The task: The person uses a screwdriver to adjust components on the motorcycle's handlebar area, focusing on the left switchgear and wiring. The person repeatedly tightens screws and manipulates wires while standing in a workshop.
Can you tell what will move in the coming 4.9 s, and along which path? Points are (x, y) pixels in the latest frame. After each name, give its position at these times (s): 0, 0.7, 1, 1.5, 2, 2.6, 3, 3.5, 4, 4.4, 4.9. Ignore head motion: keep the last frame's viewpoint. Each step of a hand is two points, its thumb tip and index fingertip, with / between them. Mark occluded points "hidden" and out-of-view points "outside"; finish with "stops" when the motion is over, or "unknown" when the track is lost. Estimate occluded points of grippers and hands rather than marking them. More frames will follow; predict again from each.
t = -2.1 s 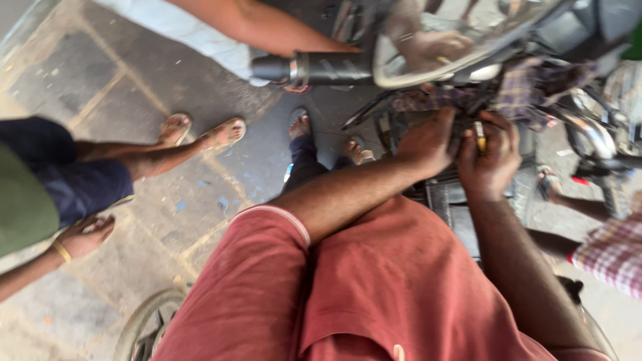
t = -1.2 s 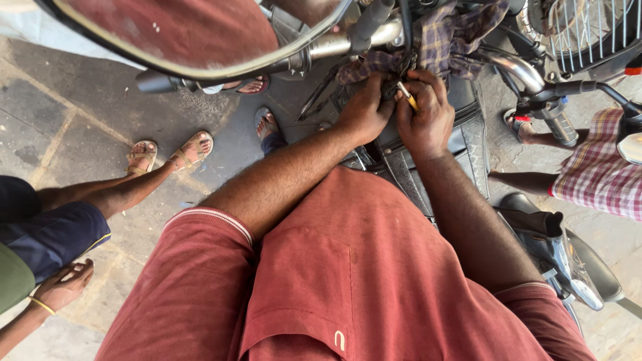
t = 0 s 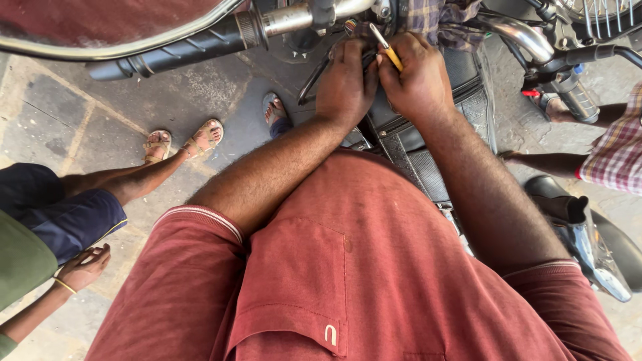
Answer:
green and yellow screwdriver: (394, 59) (391, 50) (394, 50) (392, 56) (394, 58) (377, 47) (388, 59) (413, 62) (433, 82) (425, 102) (424, 96)
black switchgear housing: (369, 52) (365, 53) (367, 53) (372, 54) (373, 56) (377, 60) (379, 63) (382, 66) (392, 71) (405, 70) (389, 73)
left hand: (378, 63)/(361, 44) (372, 63)/(359, 40) (375, 64)/(361, 40) (375, 63)/(364, 27) (378, 62)/(363, 19) (375, 47)/(364, 5) (370, 46)/(360, 38) (380, 73)/(371, 49) (379, 78)/(377, 57) (390, 89)/(398, 65) (381, 82)/(388, 56)
right hand: (383, 58)/(391, 50) (378, 55)/(383, 47) (381, 57)/(385, 46) (383, 59)/(386, 48) (385, 60)/(389, 44) (372, 46)/(377, 28) (380, 62)/(395, 46) (385, 77)/(394, 51) (399, 87)/(414, 84) (410, 88)/(401, 81) (404, 86)/(401, 72)

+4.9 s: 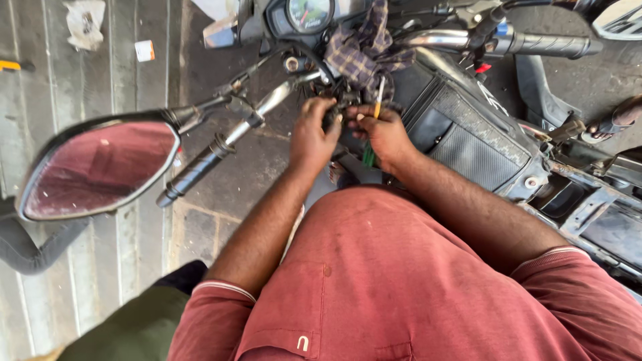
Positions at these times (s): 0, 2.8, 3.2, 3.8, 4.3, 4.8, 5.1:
green and yellow screwdriver: (376, 112) hidden hidden (344, 226) (340, 227) (362, 206) (379, 242)
black switchgear housing: (339, 110) hidden hidden hidden (320, 125) (320, 125) (307, 125)
left hand: (341, 119)/(333, 99) (297, 197)/(295, 194) (322, 218)/(320, 221) (284, 255)/(285, 241) (320, 222)/(332, 213) (314, 163)/(300, 131) (312, 133)/(302, 116)

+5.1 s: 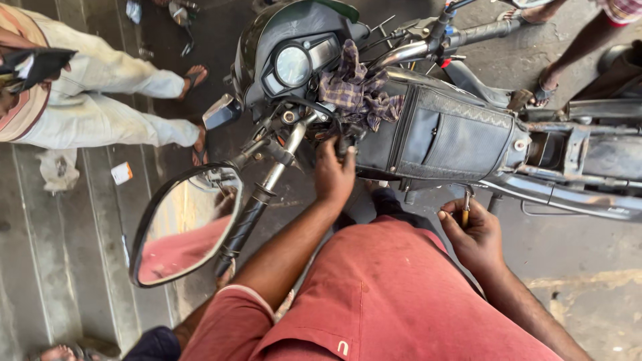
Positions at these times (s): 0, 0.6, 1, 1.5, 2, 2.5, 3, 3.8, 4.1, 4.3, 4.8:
green and yellow screwdriver: (465, 215) (369, 140) (363, 120) (363, 121) (368, 115) (374, 112) (376, 99) (418, 95) (398, 119) stops
black switchgear housing: (344, 143) (337, 138) (341, 129) (338, 131) (344, 125) (348, 123) (351, 117) (356, 121) stops
left hand: (353, 147)/(337, 137) (341, 140)/(329, 132) (348, 137)/(334, 126) (347, 137)/(332, 126) (351, 132)/(336, 127) (352, 131)/(339, 123) (355, 127)/(342, 122) (353, 128)/(342, 122) stops
right hand: (441, 212)/(445, 212) (364, 146)/(358, 135) (354, 127)/(352, 116) (350, 131)/(348, 121) (351, 127)/(353, 122) (355, 125)/(358, 120) (356, 124)/(361, 112) (434, 120)/(414, 98) (421, 123)/(414, 108) stops

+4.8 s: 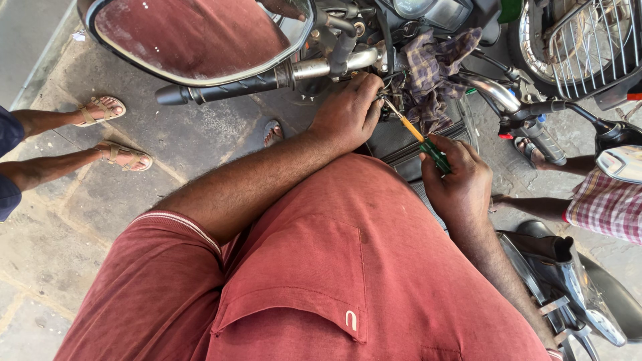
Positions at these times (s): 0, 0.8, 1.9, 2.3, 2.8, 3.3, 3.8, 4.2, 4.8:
green and yellow screwdriver: (415, 132) (411, 133) (360, 137) (355, 134) (351, 129) (351, 127) (352, 128) (357, 125) (355, 124)
black switchgear housing: (386, 98) (383, 101) (348, 96) (344, 97) (343, 90) (344, 88) (346, 86) (348, 81) (348, 79)
left hand: (380, 104)/(379, 88) (374, 107)/(377, 90) (344, 103)/(354, 83) (337, 102)/(347, 83) (336, 98)/(348, 79) (336, 94)/(349, 76) (339, 92)/(355, 73) (342, 88)/(356, 71) (341, 86)/(357, 71)
right hand: (423, 153)/(431, 138) (421, 153)/(433, 145) (365, 153)/(370, 155) (359, 152)/(363, 167) (353, 146)/(357, 152) (350, 148)/(365, 146) (348, 148)/(361, 145) (363, 137)/(359, 139) (357, 140)/(365, 129)

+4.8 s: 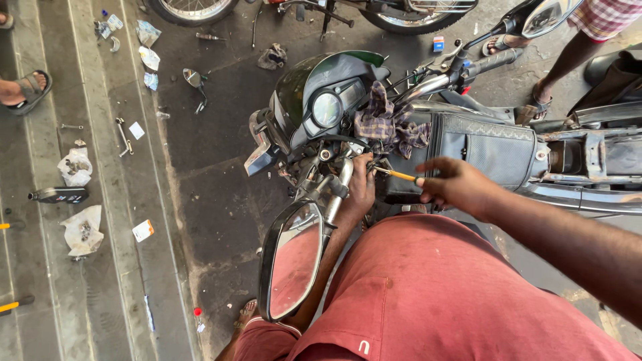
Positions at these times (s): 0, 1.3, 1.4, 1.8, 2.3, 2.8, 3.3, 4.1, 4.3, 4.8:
green and yellow screwdriver: (405, 178) (429, 162) (462, 147) (572, 130) (560, 46) (462, 97) (503, 104) (550, 114) (539, 110) (534, 115)
purple checkered cloth: (387, 122) (387, 122) (387, 122) (401, 118) (525, 77) (444, 124) (388, 191) (356, 204) (366, 213) (335, 207)
black switchgear housing: (374, 165) (384, 160) (400, 151) (405, 149) (410, 147) stops
motorcycle handlebar with mirrors: (365, 135) (372, 134) (374, 132) (386, 126) stops
left hand: (371, 171)/(370, 155) (393, 161)/(384, 146) (412, 157)/(393, 143) (418, 123)/(394, 102) (575, 111)/(536, 64) (522, 159)/(506, 135) (377, 198)/(353, 192) (357, 212)/(346, 191) (384, 221)/(380, 204) (353, 206)/(329, 200)
right hand: (419, 184)/(413, 173) (443, 173)/(434, 157) (476, 170)/(470, 147) (561, 151)/(549, 142) (542, 87)/(521, 78) (461, 123)/(448, 119) (496, 126)/(467, 119) (529, 117)/(519, 116) (520, 119)/(509, 119) (518, 128)/(505, 126)

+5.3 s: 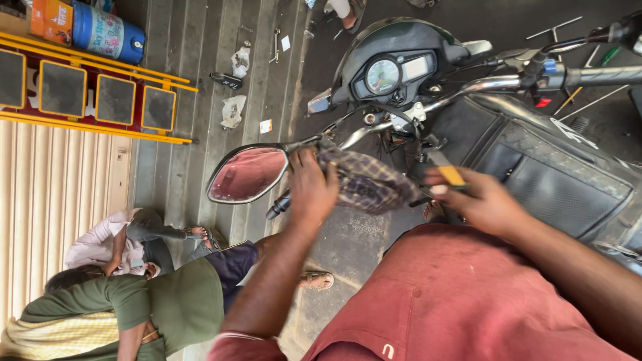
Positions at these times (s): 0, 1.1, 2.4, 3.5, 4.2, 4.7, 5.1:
green and yellow screwdriver: (451, 176) (374, 156) (386, 178) (416, 225) (603, 143) (507, 129) (557, 145)
purple checkered cloth: (366, 180) (327, 174) (362, 187) (391, 191) (532, 149) (483, 129) (467, 143)
black switchgear housing: (431, 143) (431, 143) (431, 143) (431, 143) (431, 143) (432, 129) (408, 147)
motorcycle handlebar with mirrors: (409, 116) (368, 125) (418, 111) stops
left hand: (331, 163)/(314, 153) (275, 150)/(273, 144) (355, 178)/(363, 176) (357, 199)/(367, 188) (528, 199)/(537, 157) (439, 154)/(436, 123) (413, 161)/(394, 137)
right hand: (439, 193)/(431, 175) (356, 176)/(360, 162) (374, 183)/(372, 173) (406, 230)/(411, 212) (571, 145)/(546, 131) (500, 136)/(509, 121) (535, 146)/(538, 126)

